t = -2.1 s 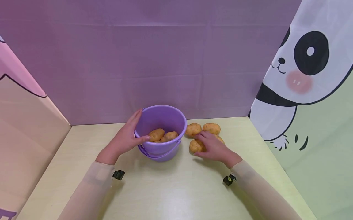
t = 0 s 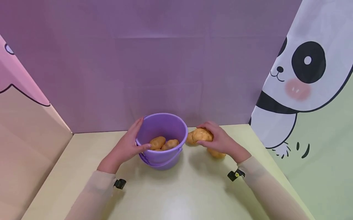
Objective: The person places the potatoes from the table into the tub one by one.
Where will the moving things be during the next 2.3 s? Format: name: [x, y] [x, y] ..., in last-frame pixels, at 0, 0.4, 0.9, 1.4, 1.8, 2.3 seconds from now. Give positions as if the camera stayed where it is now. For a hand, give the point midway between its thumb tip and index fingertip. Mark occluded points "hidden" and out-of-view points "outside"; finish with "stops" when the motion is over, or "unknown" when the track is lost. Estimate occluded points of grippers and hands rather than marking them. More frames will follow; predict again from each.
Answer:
yellow-brown potato: [202, 136] [197, 129] [184, 124] [175, 123] [170, 123] [168, 123]
right hand: [192, 136] [186, 129] [173, 125] [164, 124] [160, 123] [159, 124]

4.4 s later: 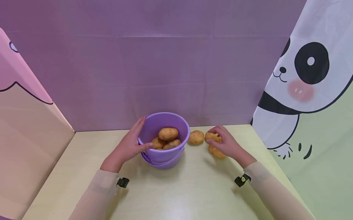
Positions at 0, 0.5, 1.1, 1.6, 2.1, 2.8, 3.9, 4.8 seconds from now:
yellow-brown potato: [217, 152] [217, 152] [216, 150] [216, 149] [216, 149] [215, 148] [213, 144] [209, 134]
right hand: [202, 137] [208, 141] [209, 144] [208, 146] [207, 148] [207, 148] [205, 141] [200, 132]

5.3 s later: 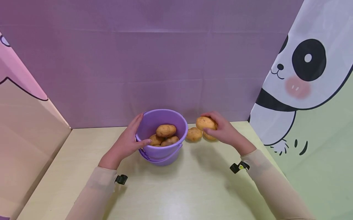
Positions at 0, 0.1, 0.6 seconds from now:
yellow-brown potato: [206, 124] [205, 122] [195, 118]
right hand: [197, 123] [195, 122] [187, 118]

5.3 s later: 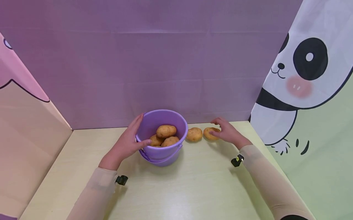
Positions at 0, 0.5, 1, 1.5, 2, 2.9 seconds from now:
yellow-brown potato: [212, 134] [211, 133] [210, 133] [210, 130] [211, 126] [206, 118]
right hand: [204, 128] [202, 131] [201, 133] [202, 130] [202, 126] [196, 119]

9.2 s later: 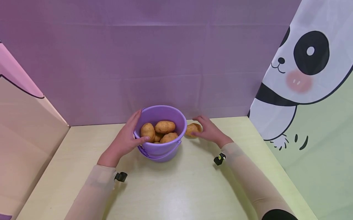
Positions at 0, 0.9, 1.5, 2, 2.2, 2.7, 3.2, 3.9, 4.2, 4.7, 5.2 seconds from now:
yellow-brown potato: [193, 130] [192, 130] [192, 130] [192, 129] [193, 128] [194, 126] [195, 122] [197, 115] [196, 113] [192, 111] [181, 111]
right hand: [187, 127] [185, 131] [185, 130] [185, 129] [185, 128] [186, 126] [188, 123] [189, 116] [188, 114] [183, 112] [173, 112]

